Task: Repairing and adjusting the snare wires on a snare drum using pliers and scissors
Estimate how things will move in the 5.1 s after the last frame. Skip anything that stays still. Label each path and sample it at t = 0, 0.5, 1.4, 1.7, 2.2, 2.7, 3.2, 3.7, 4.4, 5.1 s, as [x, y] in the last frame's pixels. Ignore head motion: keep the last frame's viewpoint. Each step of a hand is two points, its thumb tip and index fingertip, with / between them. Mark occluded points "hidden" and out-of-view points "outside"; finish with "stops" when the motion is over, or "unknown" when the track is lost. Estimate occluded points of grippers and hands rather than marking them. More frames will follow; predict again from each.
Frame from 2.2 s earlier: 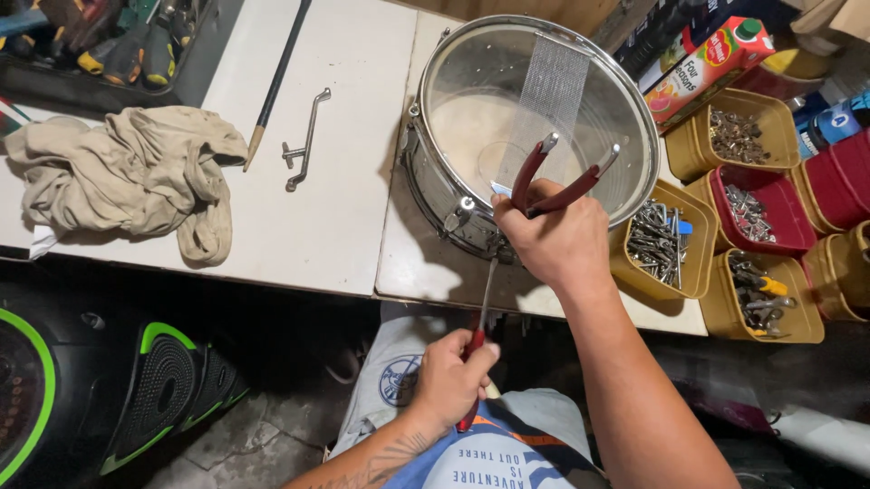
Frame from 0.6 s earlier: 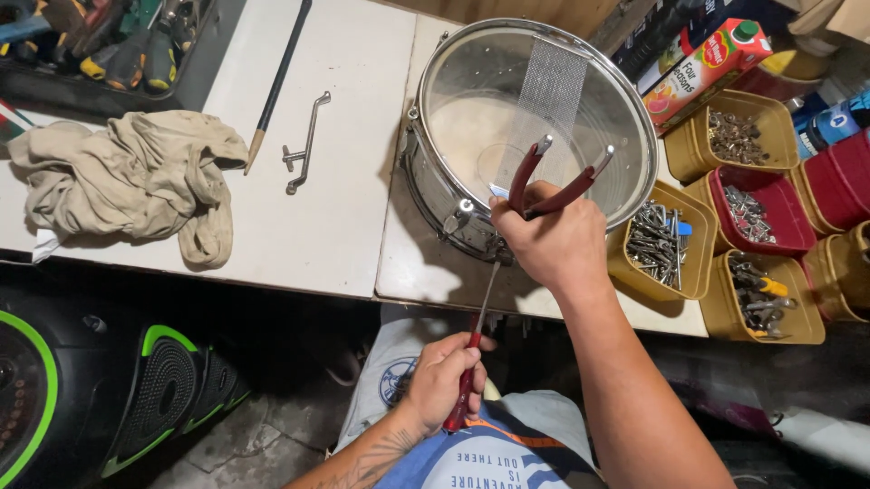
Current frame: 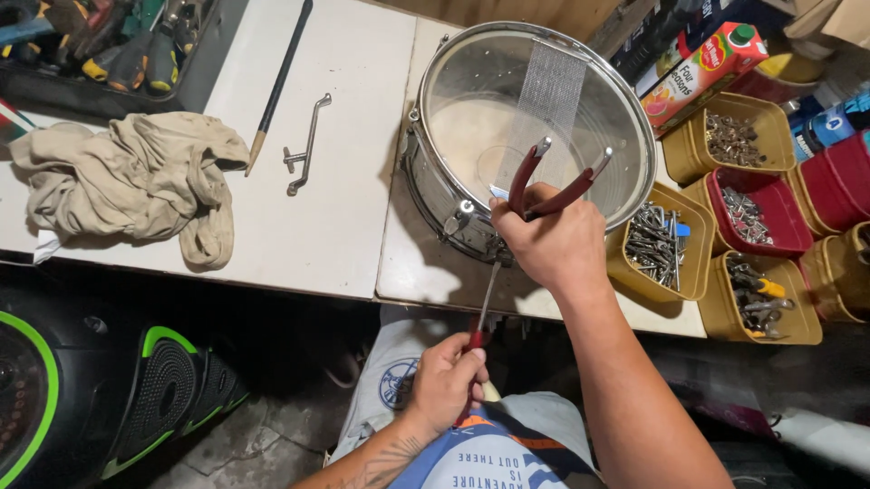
left hand: [480, 351]/[485, 360] [493, 363]/[485, 351] [497, 354]/[483, 353] [482, 338]/[484, 363] [487, 351]/[484, 359] [468, 351]/[484, 372] [459, 349]/[483, 379] [468, 355]/[474, 387] [467, 336]/[478, 374] [479, 338]/[475, 374]

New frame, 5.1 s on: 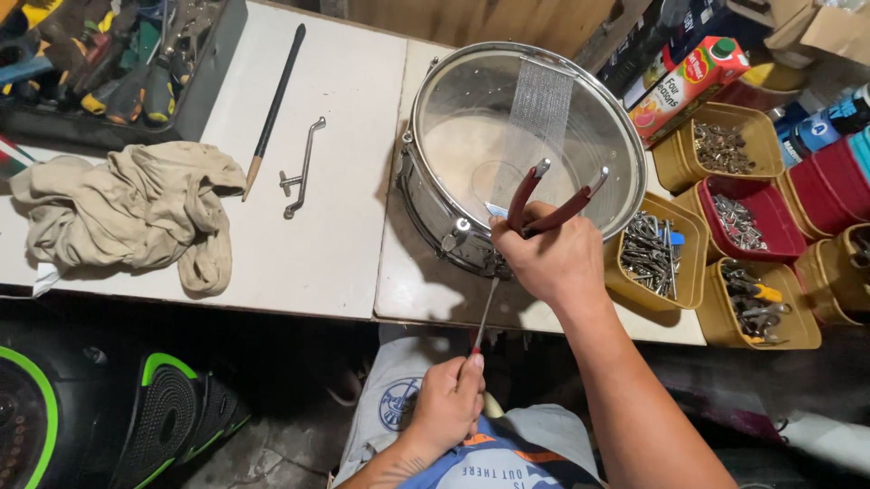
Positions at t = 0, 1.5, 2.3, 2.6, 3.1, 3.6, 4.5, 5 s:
red-handled screwdriver: [476, 353] [524, 176] [488, 149] [487, 174] [495, 169] [465, 149] [554, 162] [510, 190]
red-handled pliers: [537, 213] [532, 217] [569, 233] [561, 249] [569, 248] [553, 221] [646, 250] [631, 224]
left hand: [479, 355]/[477, 391] [538, 220]/[510, 213] [540, 177]/[539, 193] [534, 199]/[530, 207] [539, 196]/[534, 202] [513, 174]/[513, 176] [588, 217]/[555, 185] [525, 247]/[526, 212]
right hand: [498, 223]/[514, 236] [520, 224]/[515, 227] [537, 252]/[530, 256] [520, 265]/[519, 261] [526, 295]/[513, 257] [583, 263]/[566, 200] [642, 245]/[627, 213] [622, 228]/[609, 183]

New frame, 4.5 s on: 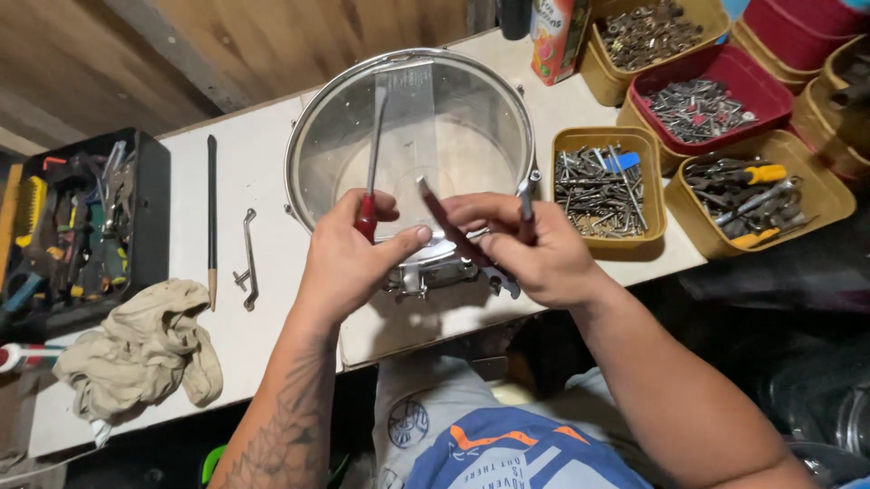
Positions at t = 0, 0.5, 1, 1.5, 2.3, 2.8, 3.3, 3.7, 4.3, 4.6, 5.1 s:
red-handled screwdriver: [370, 197] [358, 233] [314, 232] [376, 228] [360, 283] [360, 282] [361, 281] [365, 285] [340, 380] [422, 398] [427, 386]
red-handled pliers: [485, 244] [453, 228] [409, 247] [474, 205] [398, 252] [389, 252] [388, 250] [387, 252] [389, 259] [384, 270] [383, 271]
left hand: [424, 233]/[394, 210] [397, 277]/[388, 243] [365, 257]/[354, 230] [413, 283]/[404, 232] [405, 300]/[391, 296] [404, 304]/[389, 293] [404, 302]/[391, 287] [407, 311]/[394, 297] [367, 413]/[364, 394] [417, 416]/[435, 399] [434, 402]/[433, 386]
right hand: [480, 240]/[448, 218] [444, 237]/[413, 201] [413, 250]/[374, 226] [465, 216]/[436, 185] [404, 254]/[369, 252] [401, 256]/[371, 258] [387, 250]/[372, 261] [398, 255]/[366, 222] [416, 228]/[346, 257] [416, 225]/[352, 268] [410, 226]/[365, 276]

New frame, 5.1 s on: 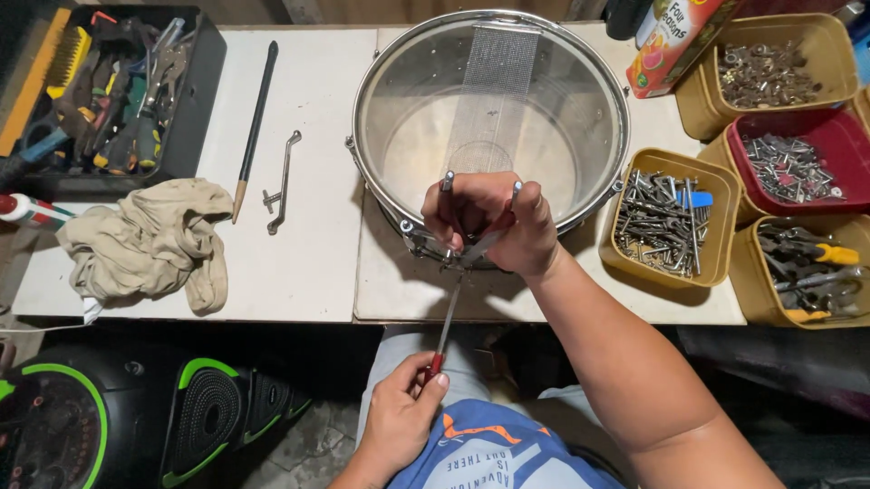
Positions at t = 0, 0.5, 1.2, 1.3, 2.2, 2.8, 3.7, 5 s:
red-handled screwdriver: [438, 360] [441, 360] [448, 357] [449, 358] [451, 360] [451, 360] [454, 359] [392, 336]
red-handled pliers: [473, 231] [473, 230] [475, 233] [474, 234] [473, 234] [473, 234] [476, 237] [393, 189]
snare drum: [489, 134] [489, 134] [489, 134] [489, 134] [489, 134] [489, 134] [489, 134] [458, 116]
left hand: [442, 377]/[443, 362] [438, 374]/[448, 365] [443, 370]/[460, 372] [449, 374]/[460, 371] [462, 375]/[460, 366] [463, 375]/[459, 364] [454, 375]/[463, 370] [390, 354]/[400, 338]
right hand: [535, 191]/[440, 231] [535, 192]/[436, 229] [534, 194]/[439, 233] [534, 194]/[437, 233] [535, 195]/[438, 232] [534, 197]/[437, 234] [535, 199]/[446, 238] [441, 149]/[363, 168]

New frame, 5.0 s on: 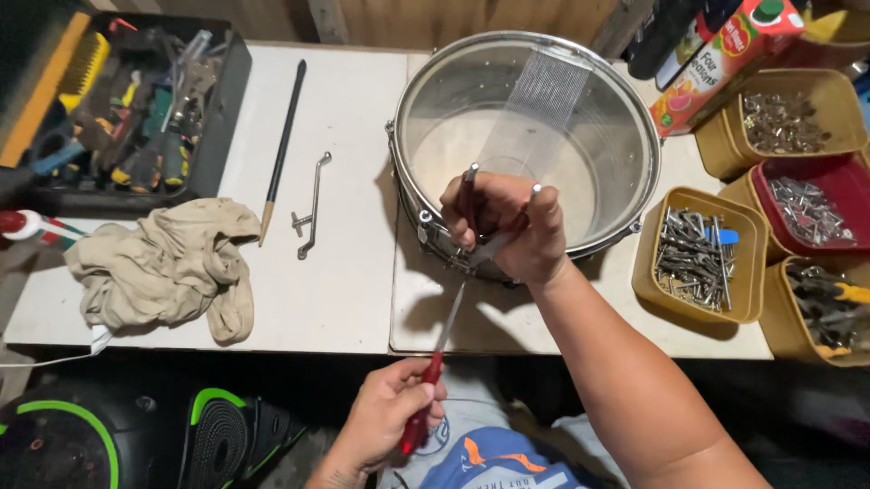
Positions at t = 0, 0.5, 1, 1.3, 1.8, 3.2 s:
snare drum: [525, 153] [495, 149] stops
left hand: [433, 389]/[441, 371] [432, 373]/[447, 376] [438, 375]/[431, 364] [436, 374]/[430, 365] [424, 374]/[438, 383] [439, 372]/[435, 367]

